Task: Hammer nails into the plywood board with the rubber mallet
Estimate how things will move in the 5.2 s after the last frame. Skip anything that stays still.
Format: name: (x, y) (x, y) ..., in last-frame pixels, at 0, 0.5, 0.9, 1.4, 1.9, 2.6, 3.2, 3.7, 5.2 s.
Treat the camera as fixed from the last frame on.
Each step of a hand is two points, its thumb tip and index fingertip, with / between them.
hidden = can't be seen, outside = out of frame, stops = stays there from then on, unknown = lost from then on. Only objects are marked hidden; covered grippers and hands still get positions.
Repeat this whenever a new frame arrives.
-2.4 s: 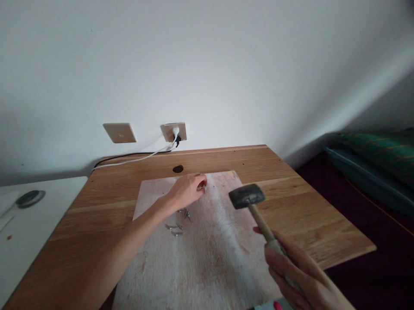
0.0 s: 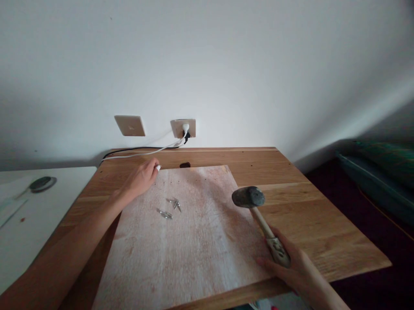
rubber mallet: (262, 222) (242, 205) (248, 200) (243, 202) (243, 202) (243, 203) (243, 203) (244, 203) (240, 195)
small steel nail: hidden (191, 176) (214, 172) (216, 176) stops
left hand: (156, 168)/(159, 168) (187, 178)/(191, 177) (210, 174)/(214, 174) (211, 178)/(216, 178) stops
right hand: (259, 250)/(261, 228) (239, 216)/(236, 218) (243, 207)/(241, 209) (241, 209)/(241, 216) (241, 210)/(239, 214) (240, 209)/(238, 211) (240, 209)/(238, 211) (240, 210)/(238, 212) (238, 204)/(237, 208)

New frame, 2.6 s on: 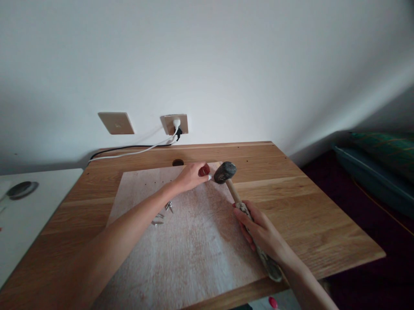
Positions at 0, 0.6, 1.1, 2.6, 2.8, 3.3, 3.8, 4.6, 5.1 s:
rubber mallet: (237, 201) (237, 201) (238, 201) (234, 194) stops

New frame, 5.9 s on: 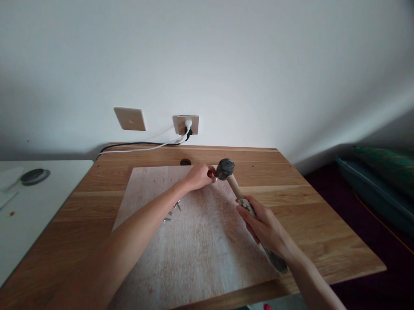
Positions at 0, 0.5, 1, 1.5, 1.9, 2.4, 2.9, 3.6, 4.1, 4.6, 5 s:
rubber mallet: (240, 197) (245, 206) (242, 205) (244, 206) (244, 206) (244, 206) (244, 204) (242, 198) (228, 197) (227, 197) (232, 210)
small steel nail: hidden hidden (175, 197) (208, 174) (207, 175) stops
left hand: (212, 179)/(215, 180) (187, 186)/(188, 187) (171, 193)/(173, 192) (202, 175)/(207, 178) (203, 175)/(208, 179) (203, 177)/(208, 180) (204, 177)/(209, 178) (202, 177)/(206, 178) (201, 179)/(205, 179) (201, 178)/(206, 179) (176, 202)/(184, 198)
right hand: (237, 206)/(236, 207) (242, 215)/(242, 221) (240, 215)/(240, 218) (240, 214)/(241, 221) (241, 215)/(241, 221) (241, 214)/(241, 222) (242, 213)/(240, 221) (239, 208)/(236, 208) (225, 207)/(225, 212) (224, 206)/(224, 210) (229, 223)/(229, 230)

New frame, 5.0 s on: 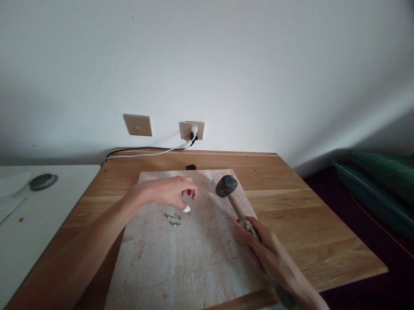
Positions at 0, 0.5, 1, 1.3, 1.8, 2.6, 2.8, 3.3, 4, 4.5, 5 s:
rubber mallet: (240, 214) (239, 216) (239, 216) (239, 216) (237, 207) (226, 200) (226, 201) (226, 201) (238, 222) stops
small steel nail: hidden (190, 204) (204, 180) stops
small steel nail: hidden hidden hidden hidden hidden hidden hidden hidden hidden (184, 205) (195, 178)
left hand: (186, 206)/(193, 202) (184, 207)/(189, 210) (199, 181)/(204, 184) (201, 182)/(205, 185) (201, 182)/(209, 177) (197, 184)/(207, 167) (197, 184)/(208, 168) (197, 183)/(207, 170) (183, 204)/(191, 195) (179, 206)/(181, 208) (191, 181)/(195, 183)
right hand: (239, 227)/(238, 234) (239, 227)/(238, 238) (238, 226)/(238, 237) (239, 226)/(239, 238) (235, 217)/(235, 225) (222, 208)/(224, 213) (223, 210)/(223, 213) (223, 210)/(223, 212) (237, 234)/(234, 239) (237, 234)/(235, 240) (238, 235)/(233, 234)

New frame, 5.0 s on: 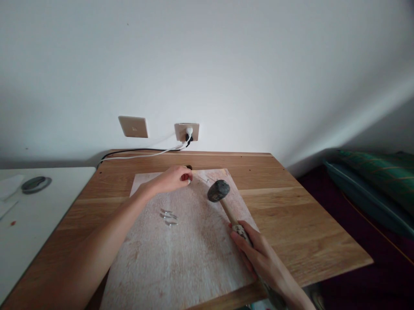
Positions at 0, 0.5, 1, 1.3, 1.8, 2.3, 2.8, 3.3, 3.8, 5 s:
rubber mallet: (232, 219) (232, 219) (232, 219) (233, 217) (216, 199) (211, 199) (211, 199) (211, 201) (220, 216) (221, 221)
left hand: (186, 181)/(190, 183) (190, 181)/(193, 184) (188, 183)/(194, 183) (187, 182)/(193, 180) (185, 184)/(194, 178) (184, 183)/(192, 178) (184, 184)/(192, 179) (183, 184)/(191, 179) (177, 194)/(180, 188) (177, 182)/(182, 187)
right hand: (232, 232)/(228, 232) (232, 232)/(229, 233) (232, 232)/(229, 233) (231, 229)/(229, 233) (213, 209)/(214, 213) (207, 208)/(209, 213) (208, 208)/(210, 214) (208, 210)/(210, 215) (218, 229)/(219, 232) (219, 234)/(222, 243)

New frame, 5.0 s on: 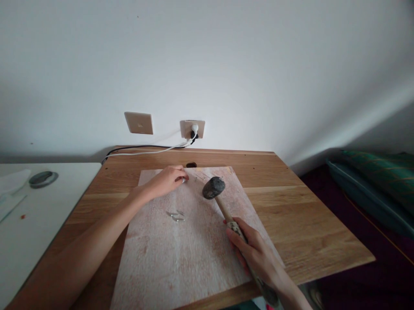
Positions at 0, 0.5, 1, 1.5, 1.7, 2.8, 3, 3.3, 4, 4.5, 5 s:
rubber mallet: (228, 217) (228, 216) (227, 216) (224, 209) (213, 196) (209, 197) (209, 199) (209, 199) (224, 216) stops
small steel nail: hidden hidden hidden hidden hidden hidden hidden hidden (182, 216) (178, 174) (179, 178)
left hand: (183, 179)/(188, 183) (182, 180)/(186, 183) (183, 180)/(189, 181) (183, 180)/(190, 175) (182, 181)/(190, 175) (180, 182)/(190, 172) (180, 182)/(188, 173) (181, 182)/(190, 169) (177, 216)/(179, 217) (175, 175)/(179, 175) (177, 179)/(179, 180)
right hand: (226, 229)/(228, 239) (226, 230)/(227, 237) (225, 229)/(228, 238) (221, 220)/(222, 228) (211, 207)/(212, 213) (206, 206)/(208, 213) (206, 207)/(207, 212) (205, 207)/(207, 214) (222, 230)/(222, 234) stops

